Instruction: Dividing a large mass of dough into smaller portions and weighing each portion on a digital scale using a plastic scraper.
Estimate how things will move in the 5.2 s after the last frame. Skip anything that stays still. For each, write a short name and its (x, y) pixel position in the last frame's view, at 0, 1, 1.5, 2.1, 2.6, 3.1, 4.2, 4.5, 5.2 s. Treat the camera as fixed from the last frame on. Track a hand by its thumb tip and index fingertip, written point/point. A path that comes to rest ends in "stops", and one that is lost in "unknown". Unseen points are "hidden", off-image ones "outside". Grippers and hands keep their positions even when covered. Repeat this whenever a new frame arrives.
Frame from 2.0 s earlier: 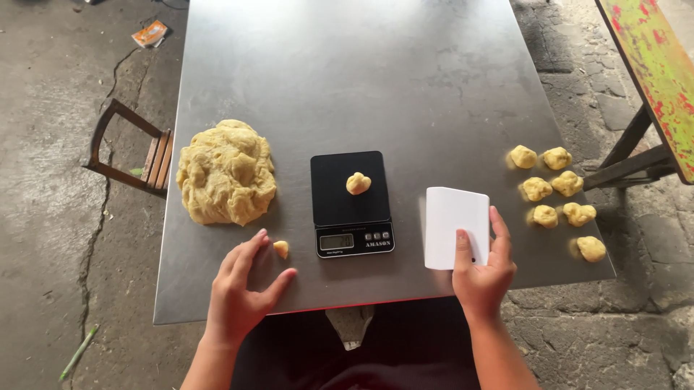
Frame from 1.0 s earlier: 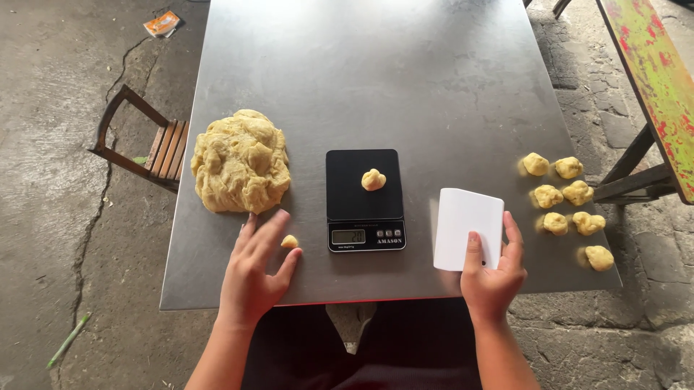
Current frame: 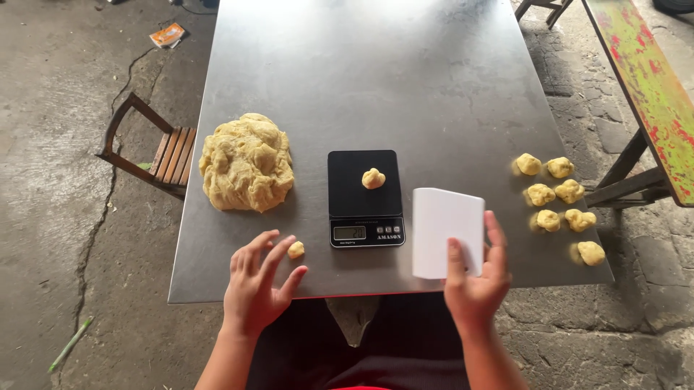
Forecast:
white plastic dough scraper: (448, 233) (285, 230) (294, 234) (452, 219) (443, 225) (296, 239) (349, 241) (437, 225) (468, 223)
small yellow dough scrap: (296, 249) (287, 252) (286, 252) (286, 255) (289, 251) (286, 253) (282, 252) (290, 251) (297, 251)
left hand: (303, 268)/(291, 241) (287, 260)/(285, 249) (285, 256)/(283, 252) (287, 261)/(274, 239) (291, 253)/(294, 247) (292, 256)/(278, 246) (281, 251)/(274, 245) (283, 257)/(291, 242) (303, 249)/(306, 244)
right hand: (452, 241)/(492, 217) (302, 256)/(292, 221) (302, 251)/(304, 213) (467, 224)/(491, 200) (456, 235)/(483, 210) (312, 253)/(299, 223) (370, 236)/(372, 207) (459, 223)/(468, 200) (488, 225)/(502, 206)

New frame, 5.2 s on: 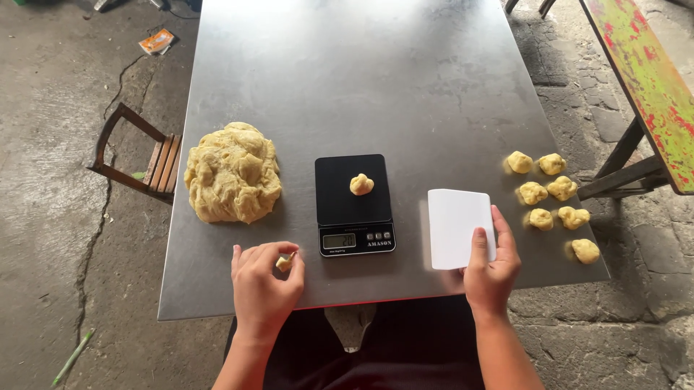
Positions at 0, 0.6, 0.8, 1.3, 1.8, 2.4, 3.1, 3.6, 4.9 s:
lumpy yellow dough ball: (361, 184) (368, 184) (366, 184) (287, 187) (287, 234) (302, 226) (328, 180) (349, 178) (349, 178)
left hand: (294, 260)/(297, 255) (368, 181)/(367, 180) (369, 186)/(361, 176) (283, 193)/(283, 185) (300, 244)/(279, 219) (302, 240)/(294, 227) (322, 192)/(327, 184) (301, 263)/(290, 242) (279, 263)/(261, 242)
right hand: (480, 230)/(494, 210) (473, 232)/(487, 211) (472, 232)/(486, 212) (473, 233)/(488, 214) (471, 233)/(485, 211) (469, 236)/(484, 215) (468, 237)/(482, 216) (465, 238)/(483, 218) (459, 238)/(482, 219)

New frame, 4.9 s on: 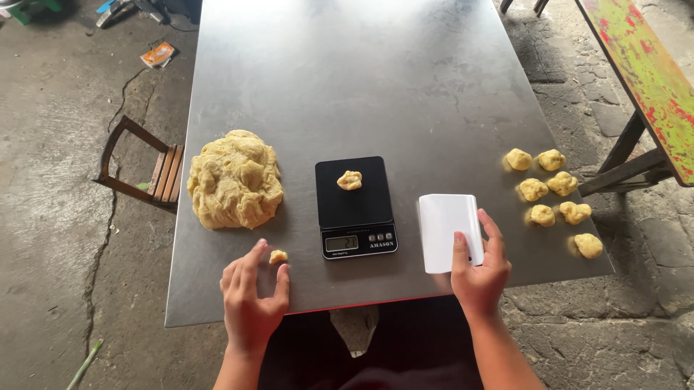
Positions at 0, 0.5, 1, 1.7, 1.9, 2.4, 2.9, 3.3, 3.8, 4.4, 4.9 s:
white plastic dough scraper: (450, 232) (449, 232) (450, 233) (455, 232) (461, 229) (314, 262) (292, 244) (290, 244) (333, 257) (480, 222) (473, 220)
left hand: (283, 266)/(264, 246) (308, 286)/(289, 252) (310, 288)/(297, 250) (294, 280)/(280, 243) (292, 281)/(284, 245) (293, 284)/(275, 241) (279, 285)/(281, 248) (280, 283)/(283, 249) (279, 265)/(272, 260) (297, 246)/(296, 248) (340, 184)/(339, 180)
right hand: (460, 236)/(482, 216) (460, 236)/(482, 216) (461, 236)/(482, 216) (465, 235)/(489, 214) (472, 231)/(496, 211) (319, 275)/(334, 231) (301, 271)/(303, 235) (303, 270)/(302, 234) (338, 272)/(359, 237) (488, 235)/(526, 217) (480, 232)/(511, 208)

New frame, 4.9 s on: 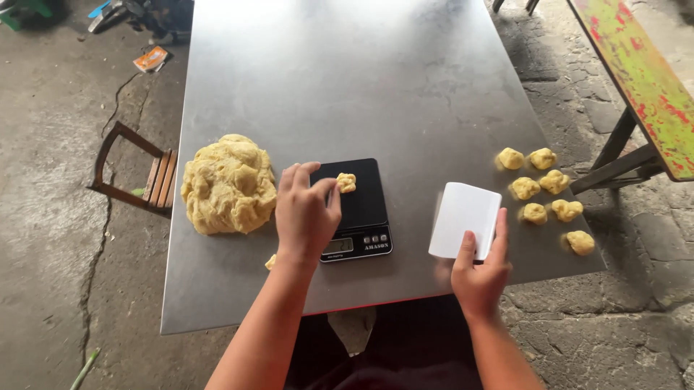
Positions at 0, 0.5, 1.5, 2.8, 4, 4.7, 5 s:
lumpy yellow dough ball: (345, 182) (346, 177) (300, 228) (296, 232) (338, 173) (341, 187) (341, 187)
left hand: (334, 188)/(332, 184) (349, 187)/(339, 174) (301, 236)/(304, 210) (298, 246)/(296, 230) (335, 186)/(338, 170) (259, 293)/(223, 271) (276, 290)/(252, 258)
right hand: (473, 233)/(502, 208) (468, 234)/(500, 211) (468, 236)/(498, 213) (468, 237)/(496, 215) (466, 237)/(494, 213) (460, 238)/(494, 218) (451, 237)/(496, 211)

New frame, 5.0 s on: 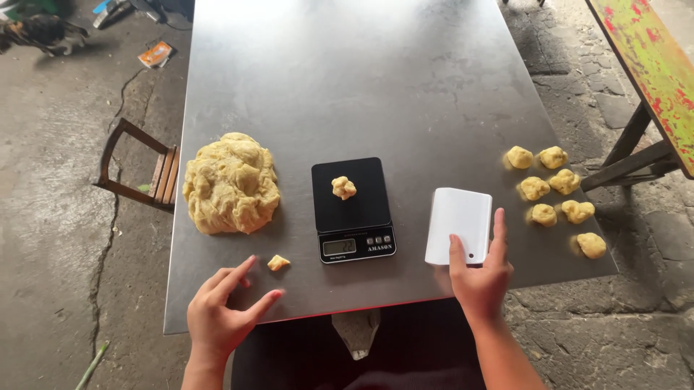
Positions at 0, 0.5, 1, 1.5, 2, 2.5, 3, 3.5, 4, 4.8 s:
left hand: (277, 292)/(254, 259) (278, 283)/(262, 259) (270, 272)/(272, 260) (257, 267)/(258, 267) (269, 267)/(271, 257) (277, 268)/(268, 264) (275, 268)/(268, 260) (287, 273)/(284, 261) (278, 282)/(271, 262) (245, 221)/(235, 204)
right hand: (456, 239)/(503, 212) (460, 241)/(508, 209) (460, 242)/(499, 216) (461, 242)/(500, 217) (458, 242)/(496, 217) (457, 241)/(493, 218) (456, 242)/(491, 219) stops

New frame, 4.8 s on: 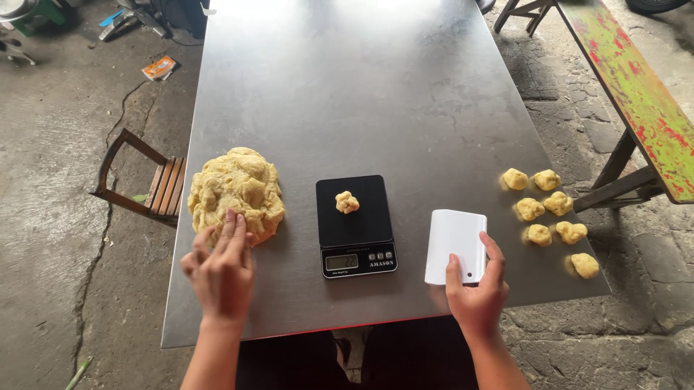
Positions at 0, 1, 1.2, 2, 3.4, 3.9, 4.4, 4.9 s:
white plastic dough scraper: (457, 247) (457, 248) (457, 248) (458, 248) (431, 226) (437, 218) (440, 211) (420, 212)
left hand: (249, 234)/(241, 216) (284, 257)/(246, 229) (285, 255)/(216, 228) (275, 279)/(226, 239) (269, 277)/(219, 238) stops
right hand: (455, 259)/(485, 238) (456, 260)/(484, 240) (456, 260)/(486, 240) (466, 259)/(487, 238) (440, 235)/(461, 216) (436, 233)/(463, 207) (452, 216)/(458, 212) (434, 215)/(446, 229)

